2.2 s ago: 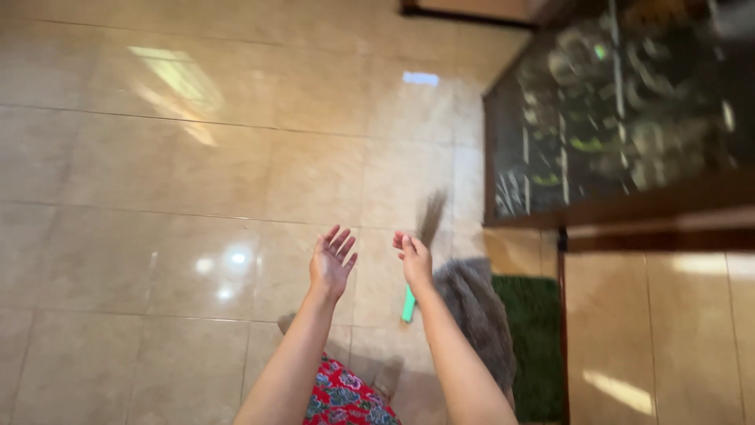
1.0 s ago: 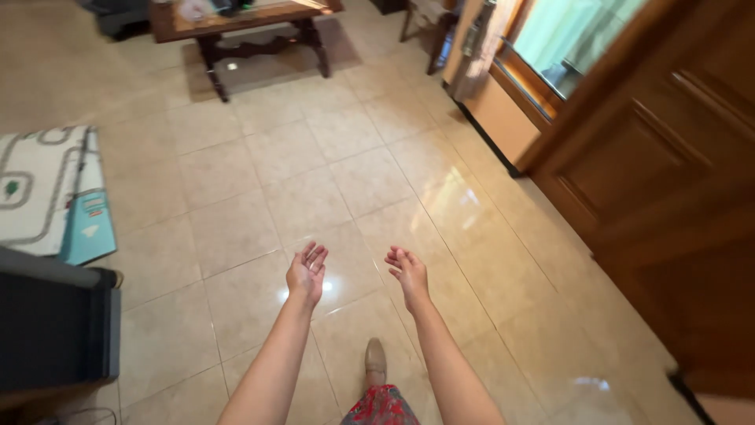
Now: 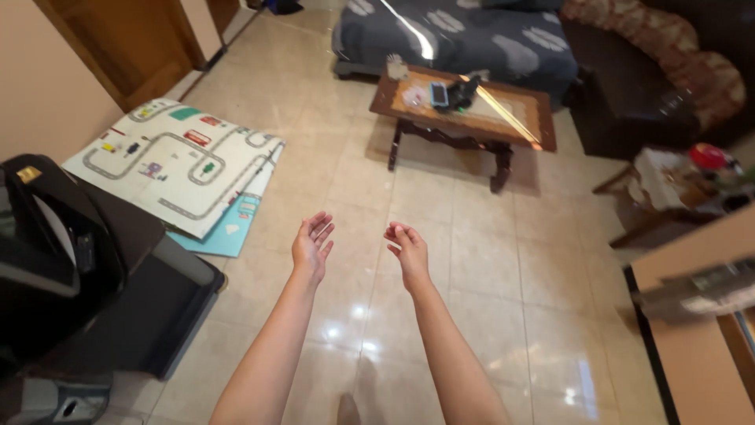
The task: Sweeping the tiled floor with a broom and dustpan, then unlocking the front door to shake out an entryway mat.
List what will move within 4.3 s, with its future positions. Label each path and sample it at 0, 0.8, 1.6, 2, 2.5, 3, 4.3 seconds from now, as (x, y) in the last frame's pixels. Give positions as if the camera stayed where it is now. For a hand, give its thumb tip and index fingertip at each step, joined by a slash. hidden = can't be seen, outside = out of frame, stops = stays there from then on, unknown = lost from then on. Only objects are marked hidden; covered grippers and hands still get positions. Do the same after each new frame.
left hand: (305, 220)/(324, 215) (297, 76)/(310, 76) outside/(269, 3) outside outside outside outside
right hand: (398, 227)/(391, 226) (356, 71)/(351, 74) (307, 2)/(303, 6) outside outside outside outside

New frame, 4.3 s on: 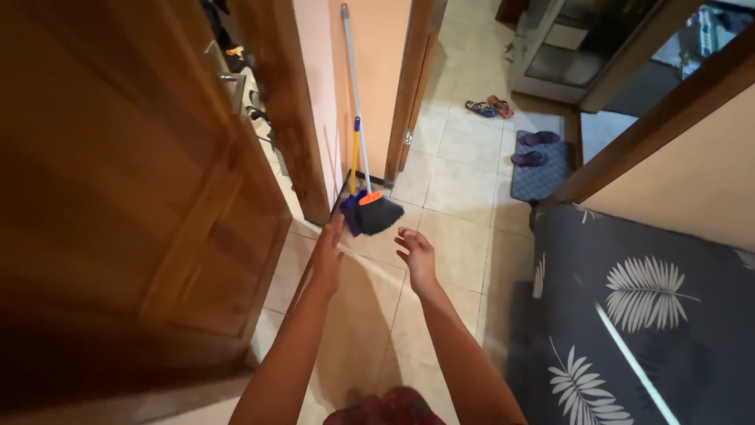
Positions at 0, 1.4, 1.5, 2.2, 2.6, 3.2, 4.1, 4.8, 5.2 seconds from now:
long broom with black bristles and orange collar: (360, 136) (359, 111) (359, 113) (398, 123) (468, 145) (501, 415) outside outside hidden
blue long-handled dustpan: (352, 205) (352, 205) (352, 205) (368, 206) (385, 230) (422, 340) outside outside outside
left hand: (326, 227)/(339, 218) (358, 123)/(350, 114) (359, 124)/(355, 115) (373, 142)/(373, 145) (410, 152)/(410, 150) (468, 281)/(471, 280) outside outside outside
right hand: (408, 234)/(401, 232) (349, 91)/(355, 80) (348, 93)/(353, 78) (400, 113)/(402, 120) (476, 135)/(476, 142) (524, 406)/(516, 417) outside outside unknown

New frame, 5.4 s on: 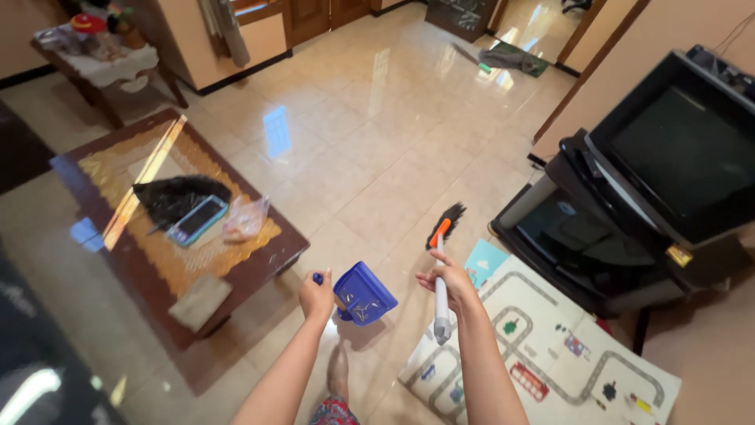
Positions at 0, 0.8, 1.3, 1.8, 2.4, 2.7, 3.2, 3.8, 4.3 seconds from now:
long broom with black bristles and orange collar: (440, 260) (449, 137) (462, 86) (451, 48) (449, 17) (454, 7) (451, 5) outside outside
blue long-handled dustpan: (361, 295) (387, 137) (406, 81) (399, 33) outside outside outside outside outside
left hand: (329, 268)/(324, 275) (368, 120)/(364, 126) (386, 73)/(382, 79) (383, 26)/(380, 32) outside outside outside outside outside
right hand: (432, 272)/(431, 249) (444, 142)/(444, 137) (454, 94)/(456, 93) (443, 51)/(446, 50) (442, 19)/(445, 19) (447, 10)/(451, 10) (442, 5)/(445, 7) outside outside

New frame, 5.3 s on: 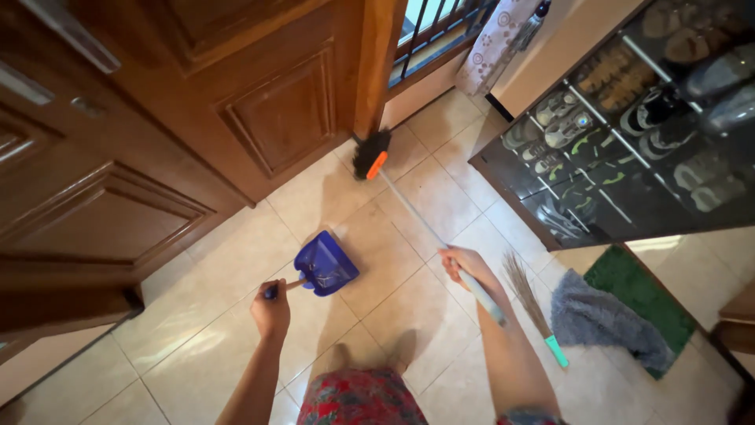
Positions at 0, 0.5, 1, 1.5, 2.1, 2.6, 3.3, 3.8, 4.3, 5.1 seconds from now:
long broom with black bristles and orange collar: (419, 220) (466, 243) (491, 211) (483, 279) (423, 294) (389, 289) (462, 301) (460, 252) (530, 298) (475, 374)
blue long-handled dustpan: (323, 266) (376, 244) (398, 246) (362, 267) (318, 290) (301, 295) (311, 294) (347, 279) (383, 282) (385, 296)
left hand: (282, 279)/(277, 284) (337, 257)/(331, 260) (352, 257)/(346, 261) (317, 272)/(312, 278) (263, 302)/(258, 306) (243, 307)/(238, 313) (260, 306)/(254, 308) (299, 298)/(293, 300) (346, 293)/(340, 293) (376, 280)/(370, 284)
right hand: (440, 251)/(443, 253) (489, 269)/(494, 276) (504, 235)/(507, 245) (509, 324)/(508, 325) (447, 328)/(443, 330) (429, 333)/(423, 329) (504, 350)/(501, 349) (485, 282)/(488, 290) (568, 375)/(566, 358) outside/(520, 413)

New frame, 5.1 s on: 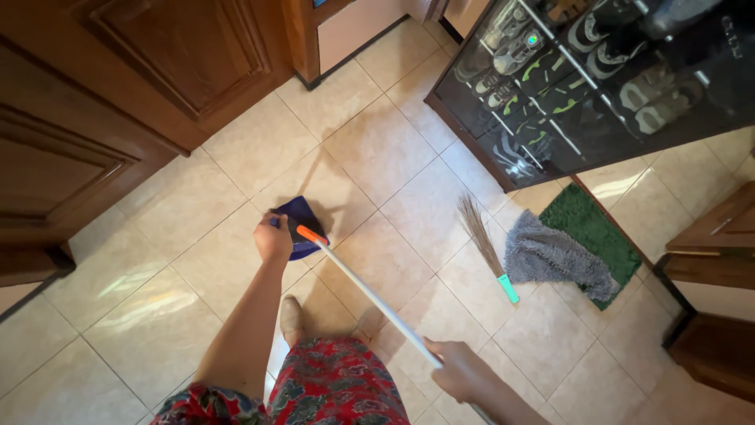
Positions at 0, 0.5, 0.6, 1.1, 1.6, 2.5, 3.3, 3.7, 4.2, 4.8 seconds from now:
long broom with black bristles and orange collar: (377, 301) (486, 241) (486, 245) (368, 334) (397, 392) (411, 354) (358, 406) (374, 319) (274, 399) (333, 337)
blue long-handled dustpan: (296, 230) (294, 241) (294, 243) (272, 274) (261, 305) (260, 332) (262, 331) (214, 326) (202, 335) (180, 357)
left hand: (284, 214)/(280, 218) (250, 236)/(244, 241) (247, 241)/(241, 246) (252, 267)/(247, 272) (233, 301)/(229, 303) (235, 326)/(231, 329) (236, 321)/(233, 323) (173, 325)/(170, 331) (171, 325)/(169, 331) (144, 361)/(143, 365)
right hand: (442, 370)/(422, 336) (506, 294)/(503, 275) (500, 293)/(498, 284) (417, 399)/(399, 373) outside (418, 418)/(420, 400) outside (385, 379)/(387, 357) outside (361, 406)/(364, 384)

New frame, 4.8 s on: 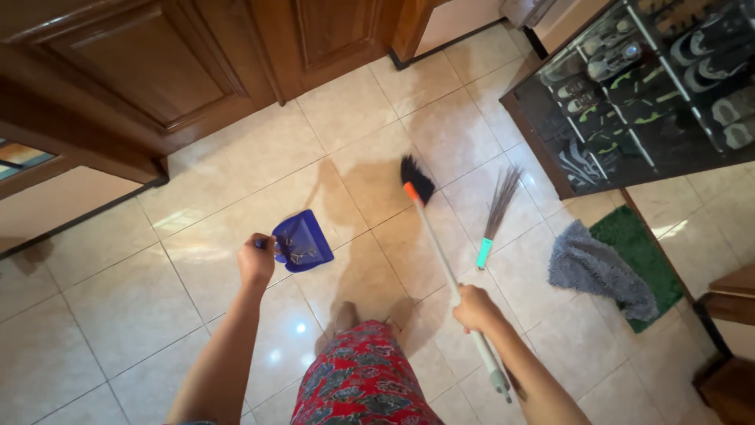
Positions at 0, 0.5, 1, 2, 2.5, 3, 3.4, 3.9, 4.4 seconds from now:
long broom with black bristles and orange collar: (439, 249) (379, 306) (463, 310) (454, 269) (368, 305) (386, 297) (480, 200) (475, 163) (478, 83)
blue long-handled dustpan: (300, 242) (295, 249) (281, 285) (289, 318) (272, 322) (267, 303) (298, 238) (347, 165) (353, 120)
left hand: (273, 236)/(269, 241) (276, 247)/(270, 252) (245, 294)/(240, 298) (237, 348)/(235, 355) (229, 346)/(227, 353) (216, 320)/(214, 327) (248, 246)/(244, 254) (316, 166)/(311, 174) (318, 113)/(312, 121)
right hand: (461, 308)/(459, 295) (441, 379)/(427, 344) (485, 363)/(484, 355) (480, 320)/(478, 316) (425, 344)/(425, 343) (475, 358)/(451, 325) (514, 260)/(512, 246) (506, 199)/(510, 204) (541, 124)/(528, 123)

